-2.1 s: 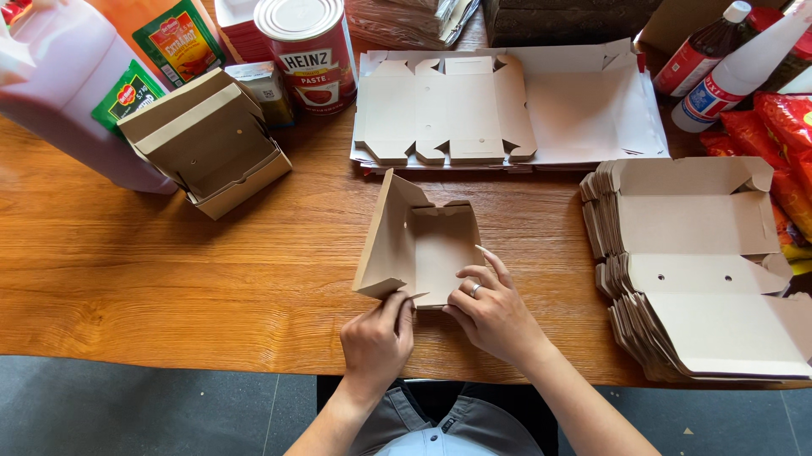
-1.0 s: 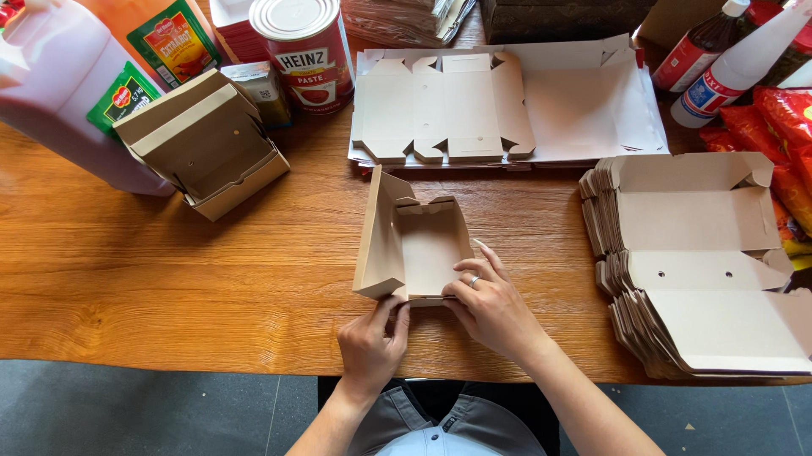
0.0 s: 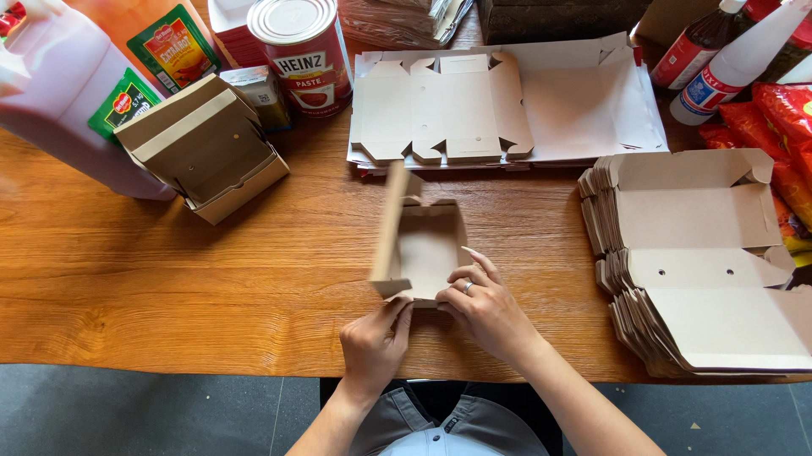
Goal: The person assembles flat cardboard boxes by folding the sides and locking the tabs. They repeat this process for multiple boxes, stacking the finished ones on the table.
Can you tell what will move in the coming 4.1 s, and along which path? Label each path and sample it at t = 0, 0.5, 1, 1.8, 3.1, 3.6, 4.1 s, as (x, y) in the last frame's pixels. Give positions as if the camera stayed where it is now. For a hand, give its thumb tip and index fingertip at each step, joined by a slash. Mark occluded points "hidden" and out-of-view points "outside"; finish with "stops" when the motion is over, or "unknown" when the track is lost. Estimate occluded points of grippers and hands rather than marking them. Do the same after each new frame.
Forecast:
brown cardboard takeaway box: (421, 241) (422, 241) (434, 238) (436, 237) (434, 254) (434, 256) (423, 263)
left hand: (410, 306)/(408, 292) (414, 313)/(411, 308) (413, 309)/(411, 297) (406, 302)/(410, 298) (384, 293)/(380, 281) (384, 271)/(370, 233) (349, 227)/(380, 239)
right hand: (438, 300)/(440, 298) (437, 304)/(436, 299) (434, 301)/(435, 299) (433, 304)/(439, 298) (477, 248)/(503, 220) (477, 244)/(482, 237) (473, 221)/(474, 248)

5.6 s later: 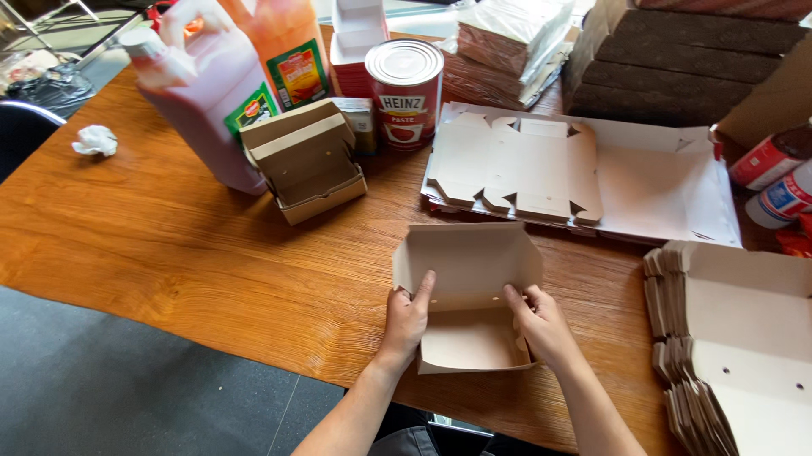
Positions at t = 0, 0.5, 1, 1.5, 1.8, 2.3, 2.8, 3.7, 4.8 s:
brown cardboard takeaway box: (469, 299) (492, 271) (479, 251) (351, 202) (338, 188) (326, 191) (329, 190) (341, 193) (347, 202)
stack of nested brown cardboard boxes: (306, 162) (305, 160) (333, 194) (349, 223) (340, 226) (334, 227) (333, 226) (321, 213) (340, 211)
left hand: (433, 280)/(434, 269) (315, 211)/(313, 188) (323, 250)/(331, 239) (318, 259)/(313, 248) (315, 257)/(310, 255) (320, 258)/(308, 247) (315, 253)/(292, 240) (272, 245)/(272, 218) (287, 247)/(284, 206)
right hand: (513, 294)/(503, 293) (531, 256)/(521, 253) (513, 237)/(504, 235) (391, 179)/(383, 191) (375, 157)/(378, 165) (357, 159)/(368, 168) (368, 190)/(358, 176) (368, 203)/(377, 199) (385, 191)/(388, 186)

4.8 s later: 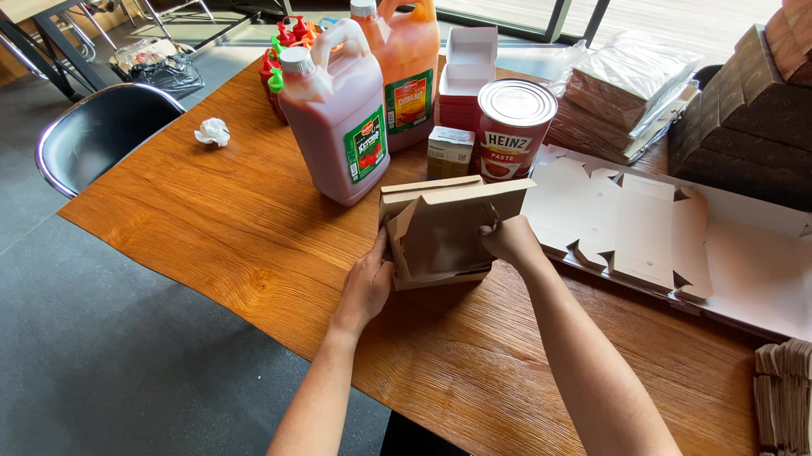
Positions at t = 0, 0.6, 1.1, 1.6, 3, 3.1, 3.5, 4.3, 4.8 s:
brown cardboard takeaway box: (447, 234) (448, 226) (450, 231) (448, 236) (447, 235) (447, 235) (445, 226) (411, 186) (409, 178)
stack of nested brown cardboard boxes: (435, 241) (443, 243) (447, 244) (447, 246) (444, 246) (444, 246) (442, 234) (412, 197) (411, 190)
left hand: (387, 270)/(388, 229) (411, 249)/(405, 249) (412, 250)/(408, 242) (410, 255)/(404, 254) (401, 272)/(402, 262) (400, 269)/(401, 260) (405, 248)/(399, 246) (399, 235)/(388, 228) (408, 230)/(387, 223)
right hand: (484, 229)/(485, 224) (489, 236)/(492, 228) (489, 235)/(493, 232) (482, 240)/(497, 239) (479, 242)/(494, 245) (489, 240)/(497, 247) (477, 243)/(491, 241) (487, 274)/(491, 253) (613, 398)/(607, 371)

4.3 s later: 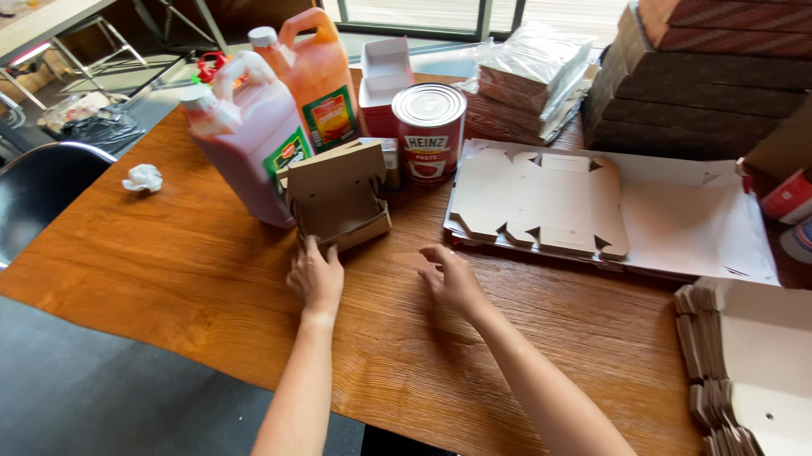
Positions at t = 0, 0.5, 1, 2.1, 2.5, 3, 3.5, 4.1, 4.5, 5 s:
flat brown cardboard box blank: (768, 380) (768, 380) (768, 380) outside (731, 358) (573, 353) (562, 349) (549, 355) (523, 365) (555, 333)
left hand: (335, 246)/(322, 241) (344, 240)/(323, 237) (383, 258)/(343, 236) (604, 446)/(608, 390) (576, 384)/(577, 346) (455, 329)/(442, 299) (458, 366)/(454, 342) (436, 386)/(446, 375) (408, 323)/(428, 318) (537, 372)/(530, 364)
right hand: (423, 269)/(423, 248) (537, 361)/(530, 337) outside outside outside/(765, 447) outside/(607, 452) (650, 426)/(630, 391) outside/(568, 395) outside/(584, 405) (596, 439)/(578, 421)

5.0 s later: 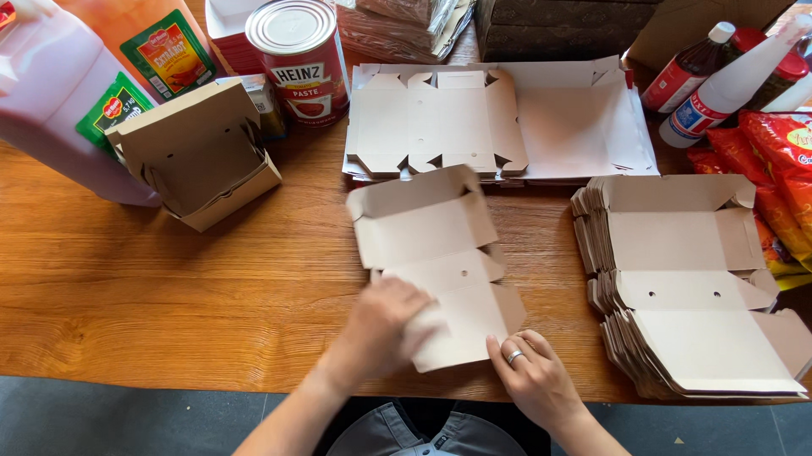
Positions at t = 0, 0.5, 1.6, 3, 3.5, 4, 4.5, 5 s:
flat brown cardboard box blank: (435, 267) (451, 265) (445, 264) (463, 272) (499, 282) (493, 280) stops
left hand: (437, 305)/(430, 299) (415, 352)/(421, 352) (431, 389)/(440, 349) (421, 365)/(438, 353) (444, 375)/(430, 370) (426, 370)/(442, 358) (461, 419)/(446, 358) (447, 394)/(442, 363)
right hand: (504, 350)/(488, 338) (487, 353)/(476, 359) (464, 372)/(442, 347) (497, 352)/(483, 348) (463, 354)/(455, 341) (463, 363)/(453, 355) (454, 400)/(452, 357) (469, 377)/(470, 345)

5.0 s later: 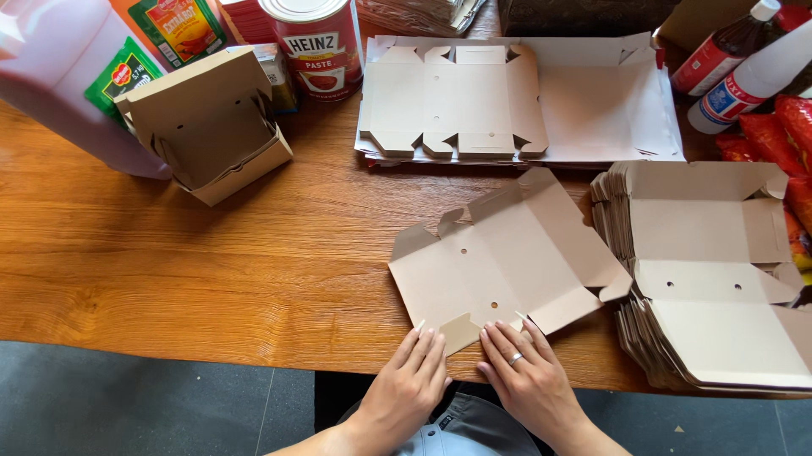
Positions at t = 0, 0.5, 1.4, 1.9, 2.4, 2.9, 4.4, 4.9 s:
flat brown cardboard box blank: (505, 263) (503, 270) (503, 278) (505, 274) (503, 273) (503, 271) (476, 268) (475, 267)
left hand: (455, 377)/(450, 346) (446, 351)/(460, 333) (463, 332)/(475, 330) (468, 373)/(481, 332) (468, 372)/(480, 332) (470, 368)/(482, 327) (475, 337)/(487, 332) (478, 367)/(487, 328)
right hand: (478, 361)/(480, 330) (511, 340)/(499, 326) (495, 330)/(491, 331) (483, 354)/(484, 328) (484, 354)/(485, 327) (492, 347)/(493, 324) (518, 355)/(504, 336) (498, 362)/(504, 330)

